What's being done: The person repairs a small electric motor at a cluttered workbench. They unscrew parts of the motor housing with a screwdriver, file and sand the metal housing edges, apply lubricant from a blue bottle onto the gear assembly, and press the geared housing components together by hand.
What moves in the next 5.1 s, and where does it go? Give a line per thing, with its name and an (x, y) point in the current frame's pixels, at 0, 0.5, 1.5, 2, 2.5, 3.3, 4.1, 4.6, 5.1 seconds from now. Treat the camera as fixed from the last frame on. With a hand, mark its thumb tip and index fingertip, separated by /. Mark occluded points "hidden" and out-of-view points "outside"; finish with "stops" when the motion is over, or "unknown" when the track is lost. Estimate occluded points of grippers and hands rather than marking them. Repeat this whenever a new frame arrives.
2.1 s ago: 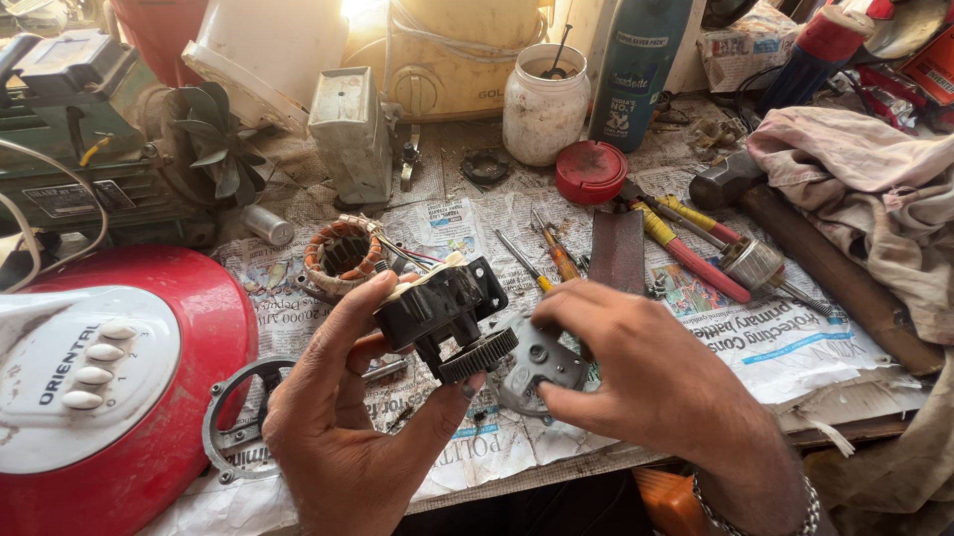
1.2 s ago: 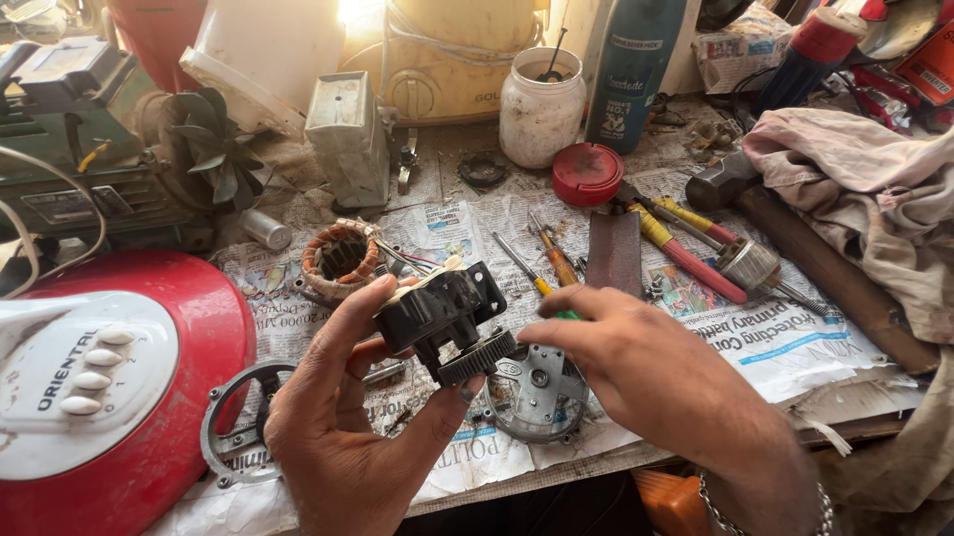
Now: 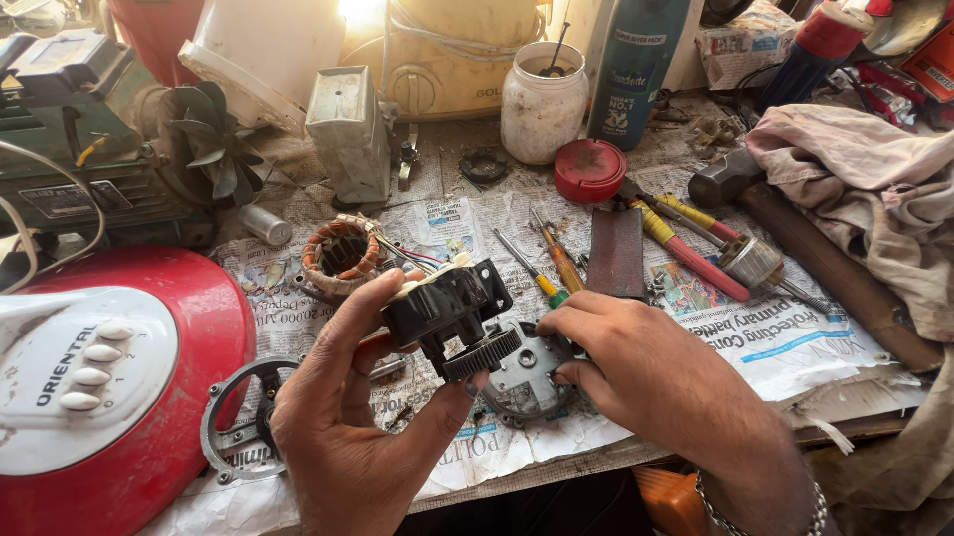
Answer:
black gearbox with gear wheel: (450, 313) (511, 351) (521, 354) (521, 356) (521, 354) (515, 337) (514, 345) (524, 348) (524, 348)
gray metal motor end cover: (526, 374) (532, 399) stops
blue oil bottle: (634, 65) (634, 65) (634, 65) (634, 65) (634, 65) (634, 65) (634, 65) (638, 41) (637, 50)
left hand: (476, 377)/(398, 271) (492, 403)/(482, 300) (485, 399)/(481, 289) (484, 397)/(477, 289) (486, 396)/(487, 299) (493, 381)/(482, 291) (515, 387)/(488, 297) (522, 386)/(502, 298) (527, 388)/(505, 302)
right hand: (561, 377)/(539, 325) (556, 369)/(551, 288) (581, 364)/(547, 328) (578, 364)/(546, 332) (582, 366)/(545, 324) (564, 347)/(548, 280) (663, 201)/(666, 151) outside outside

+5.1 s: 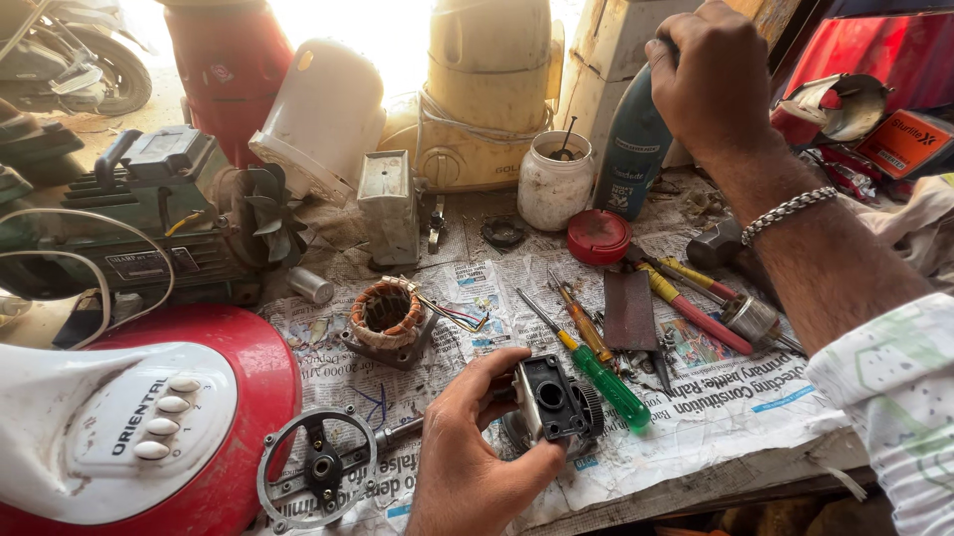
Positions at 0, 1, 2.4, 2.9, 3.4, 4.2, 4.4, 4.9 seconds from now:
black gearbox with gear wheel: (549, 399) (546, 404) (588, 449) hidden hidden (566, 416) (571, 436) (571, 451)
blue oil bottle: (637, 137) (628, 123) (681, 282) (677, 283) (670, 281) (696, 289) (703, 294) (725, 316)
left hand: (554, 439)/(527, 355) (554, 447)/(524, 359) (589, 506)/(558, 384) (632, 461)/(572, 407) (641, 433)/(567, 402) (583, 466)/(535, 347) (588, 490)/(526, 391) (608, 480)/(523, 425)
right hand: (657, 44)/(662, 37) (592, 135)/(656, 66) (667, 324)/(717, 237) (669, 316)/(737, 245) (666, 323)/(730, 243) (687, 340)/(736, 274) (703, 358)/(733, 290) (740, 387)/(762, 320)

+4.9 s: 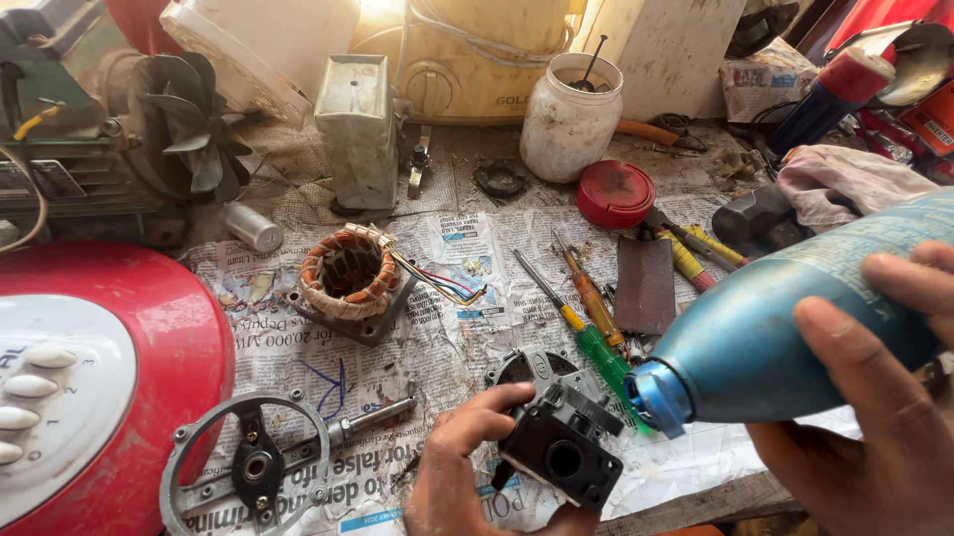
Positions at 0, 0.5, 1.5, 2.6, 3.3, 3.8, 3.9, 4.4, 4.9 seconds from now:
black gearbox with gear wheel: (562, 444) (510, 413) (507, 411) (522, 420) (524, 421) (527, 415) stops
blue oil bottle: (812, 316) (759, 320) (770, 267) (771, 275) (780, 275) (781, 265) stops
left hand: (601, 477)/(508, 412) (559, 434)/(481, 414) (579, 445)/(478, 374) (581, 438)/(504, 358) (589, 440)/(507, 358) stops
right hand: (756, 381)/(818, 315) (682, 383)/(744, 311) (707, 360)/(694, 296) (719, 359)/(657, 340) (725, 367)/(654, 327) (742, 369)/(655, 319) (741, 376)/(660, 328) (735, 358)/(662, 325) (737, 364)/(666, 325)

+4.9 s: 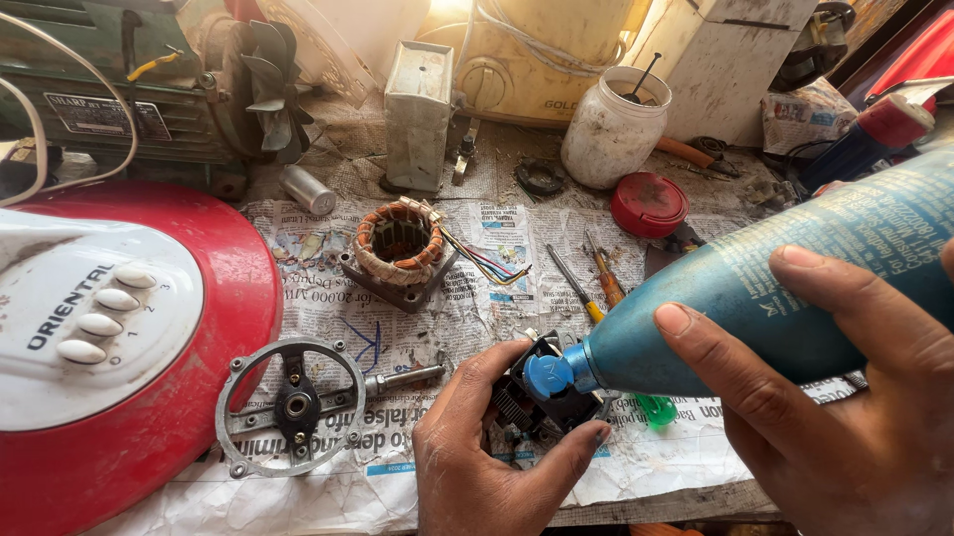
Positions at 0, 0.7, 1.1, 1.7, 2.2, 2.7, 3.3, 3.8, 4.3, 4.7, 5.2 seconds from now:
blue oil bottle: (805, 283) (806, 283) (804, 281) (804, 279) (803, 278) (805, 281) (805, 286) (808, 287) (800, 266) (817, 103) (753, 97)
left hand: (600, 433)/(528, 344) (605, 434)/(530, 346) (606, 435)/(530, 346) (605, 436)/(529, 350) (606, 434)/(529, 344) (607, 434)/(530, 345) (605, 433)/(531, 345) (605, 433)/(530, 343) (606, 430)/(532, 342) (598, 425)/(526, 341) (585, 427)/(510, 337)
right hand: (745, 377)/(684, 330) (745, 370)/(675, 318) (749, 380)/(675, 328) (746, 380)/(680, 334) (743, 381)/(679, 331) (743, 390)/(678, 336) (743, 391)/(677, 341) (750, 395)/(690, 351) (740, 330)/(792, 241) (766, 148)/(937, 47) (719, 98)/outside

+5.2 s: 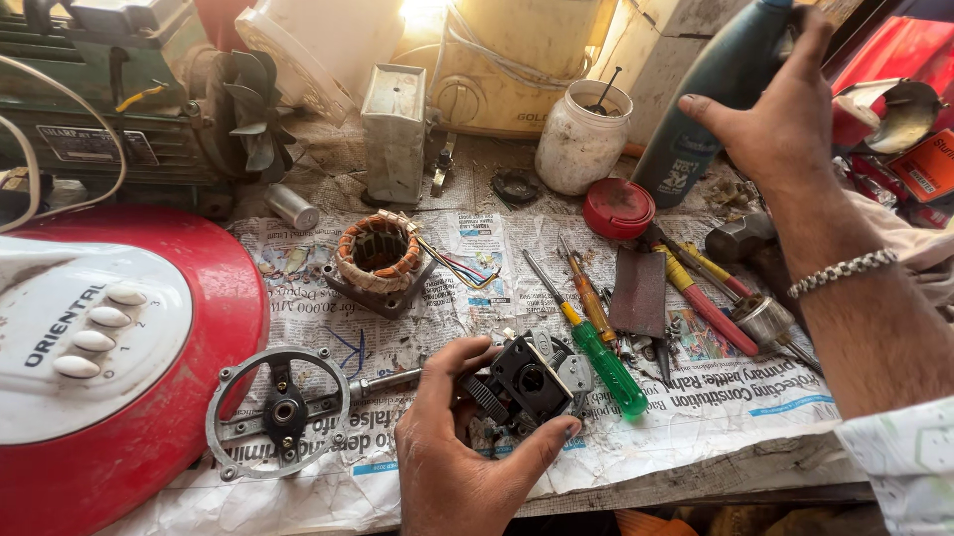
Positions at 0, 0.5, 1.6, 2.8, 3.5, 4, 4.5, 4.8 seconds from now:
black gearbox with gear wheel: (519, 387) (518, 389) (526, 405) (537, 403) stops
blue oil bottle: (711, 104) (663, 101) stops
left hand: (566, 422)/(492, 339) (555, 430)/(475, 334) (560, 460)/(479, 335) (568, 457)/(512, 348) (565, 459)/(489, 331) (571, 460)/(490, 327) (566, 456)/(484, 325) (565, 454)/(484, 325)
right hand: (683, 106)/(792, 12) (649, 303)/(622, 272) (572, 402)/(571, 387) (580, 404)/(579, 385) (577, 414)/(578, 384) (588, 407)/(586, 384) (587, 404)/(579, 380) (591, 399)/(577, 377)

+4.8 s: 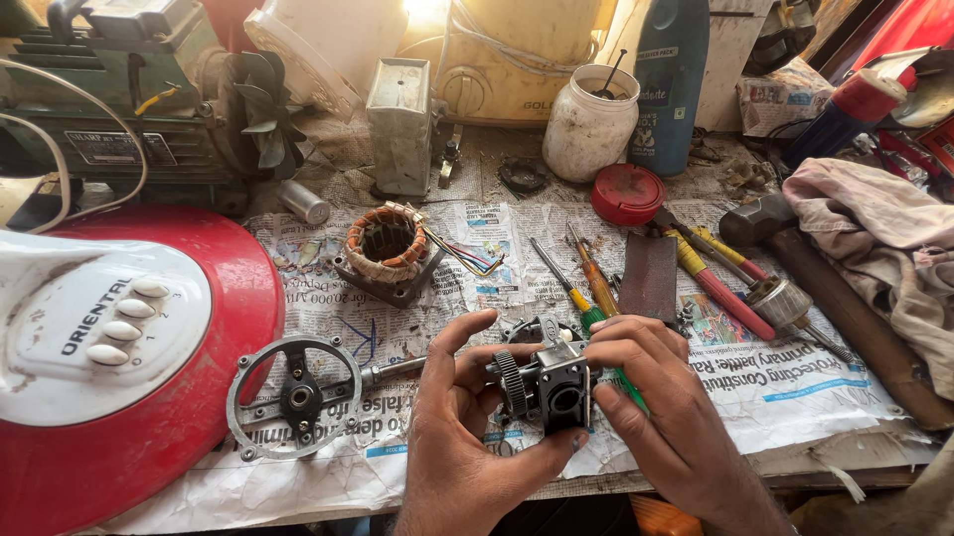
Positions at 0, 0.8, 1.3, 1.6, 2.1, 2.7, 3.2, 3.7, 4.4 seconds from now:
left hand: (575, 439)/(494, 314) (574, 430)/(495, 314) (570, 427)/(495, 311) (572, 430)/(494, 313) (581, 434)/(489, 310) (569, 429)/(487, 317) (562, 429)/(488, 314) (554, 429)/(486, 314) (551, 429)/(486, 312)
right hand: (601, 385)/(588, 364) (595, 386)/(587, 356) (591, 388)/(586, 355) (592, 379)/(580, 356) (589, 381)/(579, 367) (586, 403)/(584, 359) (585, 392)/(577, 364) (574, 409)/(580, 377) (576, 407)/(585, 379)

